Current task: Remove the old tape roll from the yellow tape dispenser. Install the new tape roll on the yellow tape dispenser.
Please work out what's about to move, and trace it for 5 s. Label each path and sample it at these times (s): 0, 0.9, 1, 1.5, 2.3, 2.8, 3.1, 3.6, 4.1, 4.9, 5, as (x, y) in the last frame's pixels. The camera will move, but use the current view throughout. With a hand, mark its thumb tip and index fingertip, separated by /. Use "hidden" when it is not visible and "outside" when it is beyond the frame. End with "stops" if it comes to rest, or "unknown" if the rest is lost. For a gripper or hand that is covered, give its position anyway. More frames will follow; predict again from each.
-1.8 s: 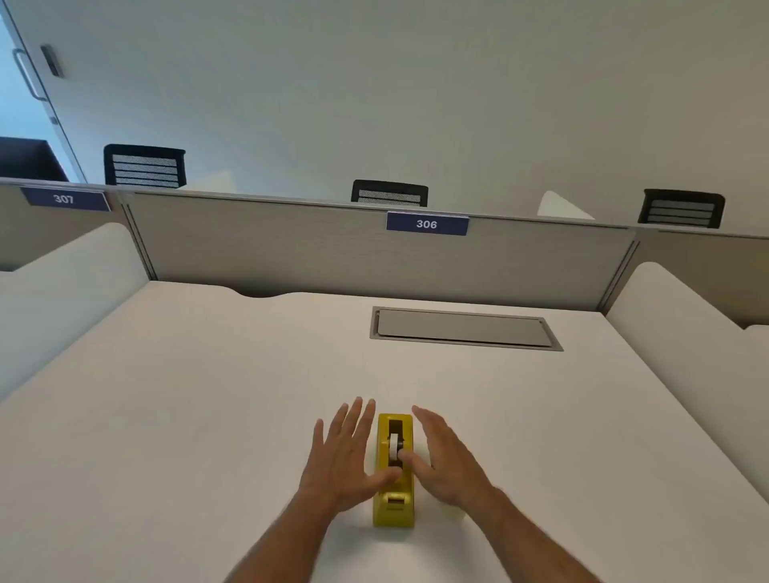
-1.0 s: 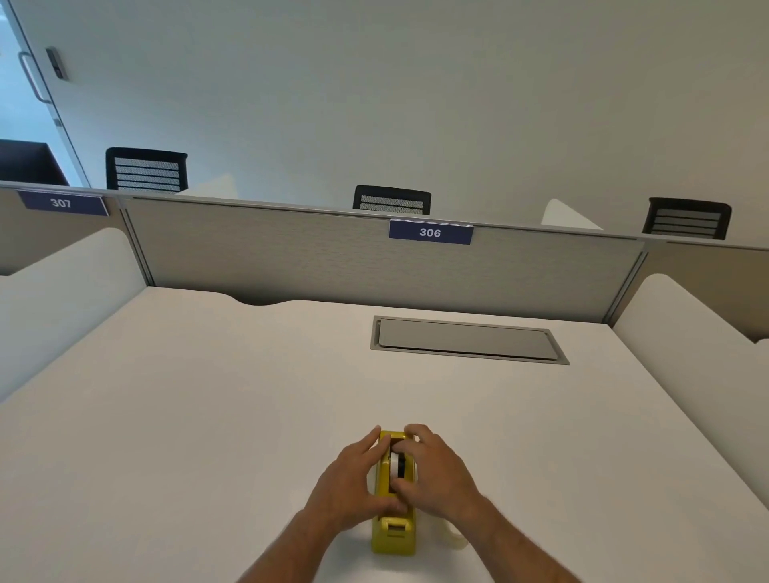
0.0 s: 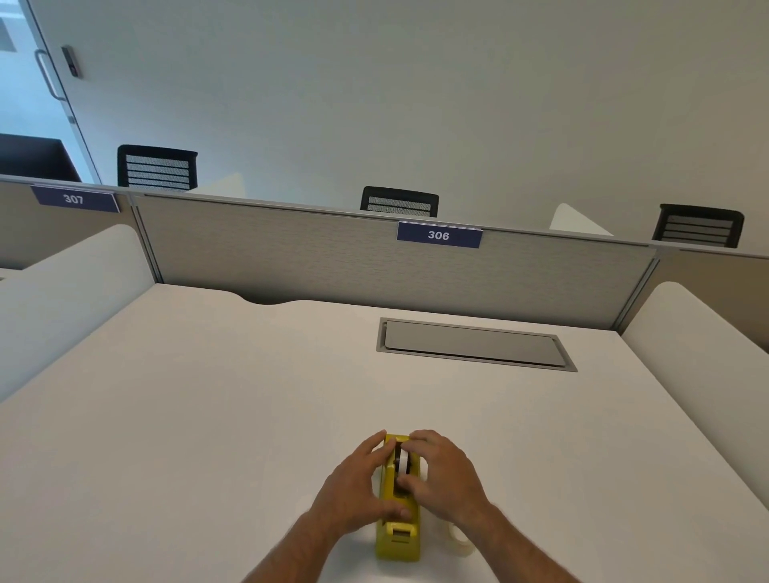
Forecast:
thin white tape roll: (404, 462) (408, 456) (408, 454) (410, 446) (417, 452) (420, 456) (421, 452) (446, 458) (458, 487) stops
black dispenser spindle: (399, 463) (402, 456) (402, 454) (405, 447) (417, 453) (410, 455) (408, 451) (405, 447) (407, 467) (412, 470) (413, 471)
left hand: (417, 511)/(397, 432) (403, 462)/(405, 441) (403, 459)/(406, 438) (400, 454)/(410, 430) (412, 471)/(416, 434) (413, 472)/(417, 434) (413, 467)/(416, 433) (405, 463)/(407, 435) (409, 480)/(409, 451) (413, 482)/(412, 453) (414, 483)/(414, 454)
right hand: (396, 476)/(397, 440) (402, 469)/(403, 435) (404, 467)/(404, 433) (407, 462)/(407, 429) (415, 458)/(412, 439) (418, 452)/(412, 440) (416, 450)/(414, 437) (449, 455)/(446, 447) (471, 488)/(467, 493) (430, 542)/(453, 503) (432, 534)/(451, 498)

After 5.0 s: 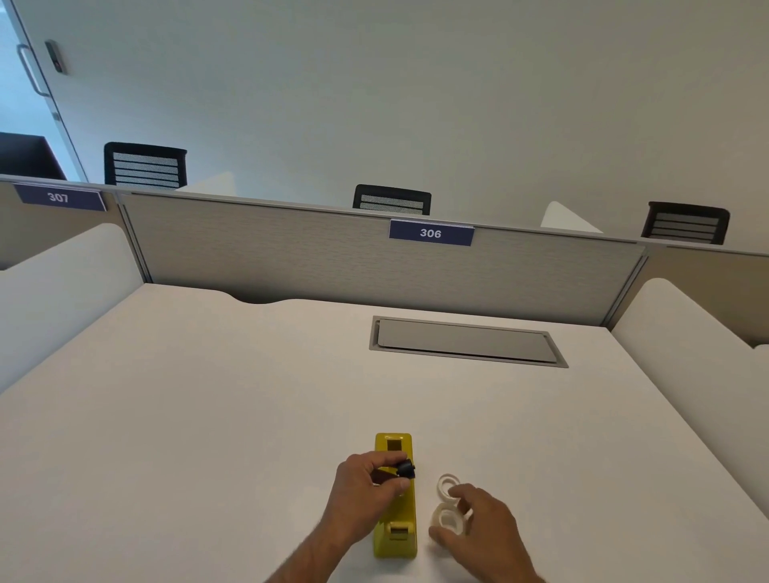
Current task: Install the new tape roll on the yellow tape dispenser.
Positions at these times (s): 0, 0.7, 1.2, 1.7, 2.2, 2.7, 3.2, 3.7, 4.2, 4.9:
full clear tape roll: (449, 522) (433, 468) (432, 471) (429, 470) (424, 471) (416, 470) (399, 469) (394, 469) (394, 466) (392, 462)
left hand: (407, 481)/(406, 452) (414, 477)/(418, 447) (418, 477)/(420, 447) (418, 478)/(425, 448) (412, 481)/(429, 454) (404, 476)/(421, 448) (391, 474)/(405, 449) (383, 472)/(380, 420) (385, 465)/(365, 404) (384, 465)/(370, 404)
right hand: (425, 531)/(443, 495) (426, 485)/(430, 457) (429, 480)/(430, 453) (426, 477)/(427, 448) (420, 486)/(418, 453) (414, 481)/(413, 447) (410, 483)/(399, 458) (399, 480)/(396, 460) (401, 477)/(398, 452) (398, 471)/(393, 449)

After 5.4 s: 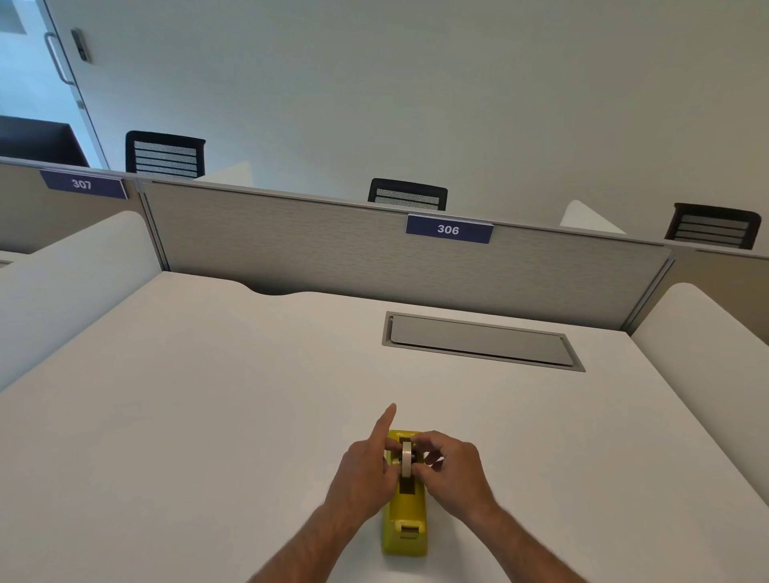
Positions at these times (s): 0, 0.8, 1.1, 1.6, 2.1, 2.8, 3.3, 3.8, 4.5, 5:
left hand: (401, 461)/(390, 401) (400, 459)/(405, 424) (397, 468)/(407, 443) (417, 483)/(411, 442) (415, 481)/(407, 443) stops
right hand: (409, 465)/(406, 441) (414, 469)/(404, 453) (408, 477)/(401, 454) (404, 468)/(404, 465) (405, 473)/(405, 460) (401, 474)/(400, 455) (403, 461)/(402, 458) (402, 454)/(400, 449) (403, 463)/(400, 458) (406, 458)/(402, 455)

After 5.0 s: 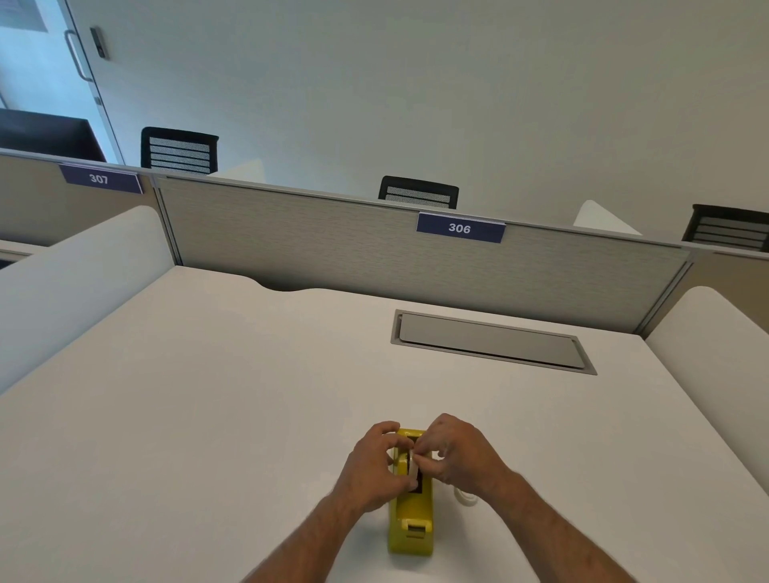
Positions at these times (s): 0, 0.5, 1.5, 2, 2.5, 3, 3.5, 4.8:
right hand: (414, 457)/(410, 454) (409, 478)/(410, 448) (413, 453)/(411, 451) (408, 478)/(406, 447) (411, 468)/(408, 453) (412, 456)/(410, 448) (411, 467)/(408, 456) (411, 457)/(414, 454)

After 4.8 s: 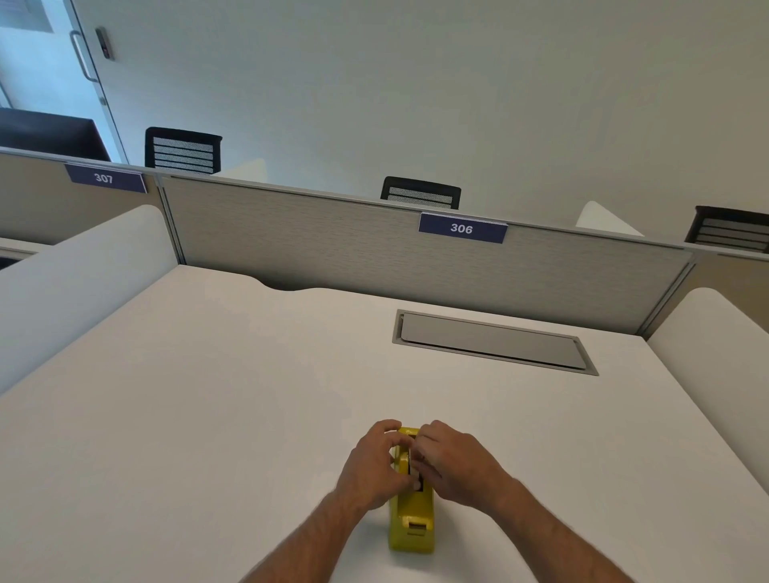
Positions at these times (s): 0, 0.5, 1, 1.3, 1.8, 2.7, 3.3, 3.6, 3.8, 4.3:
left hand: (422, 483)/(415, 443) (425, 486)/(417, 440) (418, 509)/(408, 424) (415, 508)/(409, 422) (413, 508)/(408, 423) (414, 509)/(406, 425) (413, 508)/(406, 424) (414, 510)/(406, 425) (414, 511)/(406, 425) (412, 502)/(407, 426)
right hand: (412, 456)/(415, 453) (413, 440)/(418, 439) (418, 461)/(421, 464) (415, 475)/(417, 477) (412, 503)/(415, 502) (411, 550)/(414, 544) (418, 525)/(406, 527) (413, 526)/(409, 528) (416, 549)/(418, 538) (441, 509)/(437, 493)

